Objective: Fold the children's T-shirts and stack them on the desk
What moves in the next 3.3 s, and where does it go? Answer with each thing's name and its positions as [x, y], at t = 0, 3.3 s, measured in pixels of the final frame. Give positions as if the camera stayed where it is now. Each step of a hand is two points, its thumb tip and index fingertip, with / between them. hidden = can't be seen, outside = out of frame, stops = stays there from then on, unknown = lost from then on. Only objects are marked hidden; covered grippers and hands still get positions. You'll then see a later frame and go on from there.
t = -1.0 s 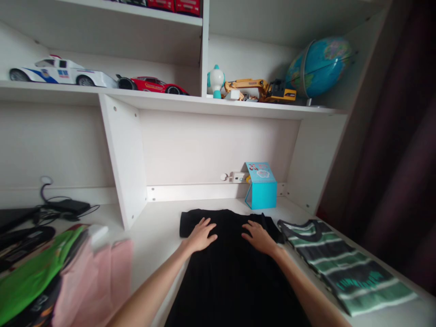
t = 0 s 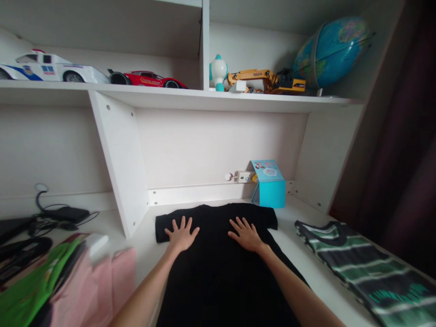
black T-shirt with colorful print: [221, 263] [230, 266]
left hand: [198, 227]/[191, 219] [215, 228]/[208, 216]

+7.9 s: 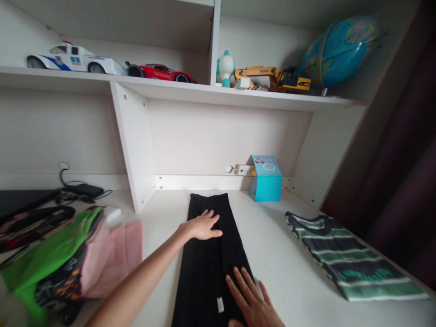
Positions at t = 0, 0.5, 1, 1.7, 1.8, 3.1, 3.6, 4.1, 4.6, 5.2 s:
black T-shirt with colorful print: [213, 259] [216, 268] [223, 270] [219, 248] [219, 249] [219, 246] [224, 247] [229, 242] [229, 244] [255, 258]
left hand: [222, 234]/[220, 218] outside/[212, 323] [199, 287]/[203, 285] [192, 215]/[190, 215] [192, 217]/[192, 216] [226, 288]/[241, 261] [227, 242]/[225, 226] [231, 240]/[234, 229] [202, 242]/[200, 242] [231, 251]/[227, 240]

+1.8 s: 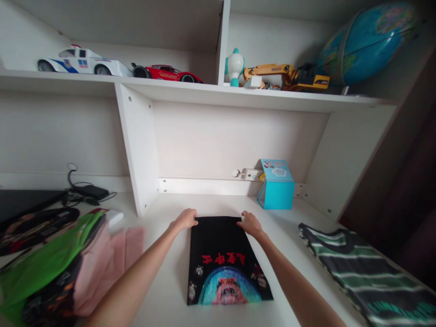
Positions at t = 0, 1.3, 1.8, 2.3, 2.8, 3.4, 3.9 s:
black T-shirt with colorful print: [225, 261] [225, 260] [231, 262] [237, 256] [237, 258] [268, 277] [391, 285]
left hand: [197, 222]/[197, 221] [233, 311]/[251, 280] [234, 255]/[232, 235] [239, 252]/[242, 239] [207, 252]/[204, 252] [239, 267]/[234, 252] [326, 266]/[315, 231]
right hand: [237, 219]/[240, 216] [248, 241]/[238, 233] [245, 284]/[238, 257] [241, 309]/[247, 271] [270, 250]/[270, 251] [284, 251]/[280, 245] [399, 257]/[376, 236]

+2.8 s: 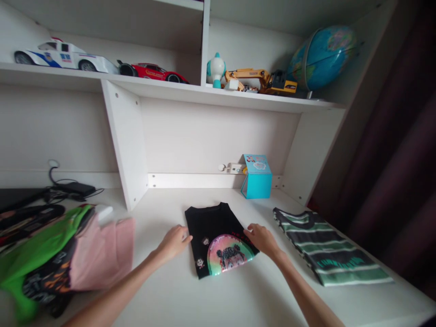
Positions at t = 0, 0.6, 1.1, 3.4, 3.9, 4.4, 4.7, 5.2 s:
black T-shirt with colorful print: [218, 238] [239, 249] [310, 239] [313, 244] stops
pink T-shirt: [102, 254] [102, 254] [102, 254] [106, 259] [104, 258] [120, 175] [189, 165] [260, 215]
left hand: [192, 236]/[190, 237] [219, 244]/[216, 234] [282, 233]/[278, 210] unknown
right hand: [247, 231]/[247, 232] [258, 231]/[255, 227] [335, 224]/[323, 212] [130, 231]/[129, 226] [131, 228]/[129, 224] [153, 122]/[155, 114] [203, 126]/[201, 130] [287, 128]/[274, 127]

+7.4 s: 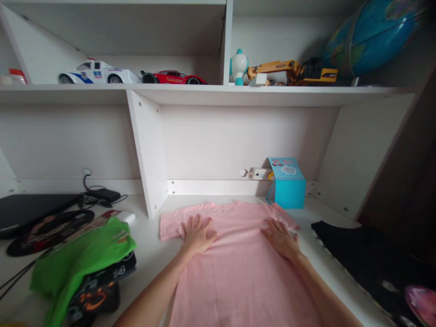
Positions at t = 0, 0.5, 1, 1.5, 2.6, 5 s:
pink T-shirt: [238, 263] [238, 264] [238, 269] [239, 271] [241, 269] [264, 281]
left hand: [217, 235]/[210, 219] [217, 234]/[211, 219] [216, 234]/[211, 219] [217, 235]/[211, 219] [221, 242]/[214, 223] [229, 198]/[228, 198]
right hand: [265, 231]/[267, 221] [265, 230]/[267, 220] [266, 230]/[267, 221] [265, 230]/[268, 221] [272, 226]/[275, 218] unknown

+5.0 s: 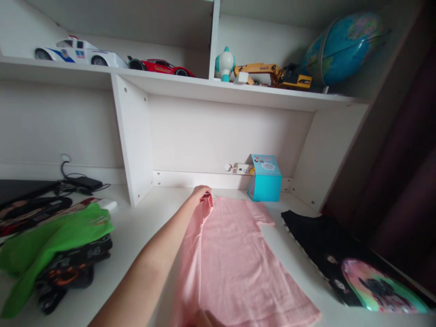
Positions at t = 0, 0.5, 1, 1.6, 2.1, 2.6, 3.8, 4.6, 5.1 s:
pink T-shirt: [235, 261] [232, 259] [231, 256] [226, 255] [225, 256] [233, 256] [216, 266] stops
left hand: [211, 189]/[210, 189] [204, 194]/[204, 194] [193, 210]/[198, 204] [192, 211]/[196, 204] [199, 216]/[197, 204] [195, 210]/[196, 202] [192, 208]/[192, 205] [221, 219]/[215, 204] outside/[205, 308]

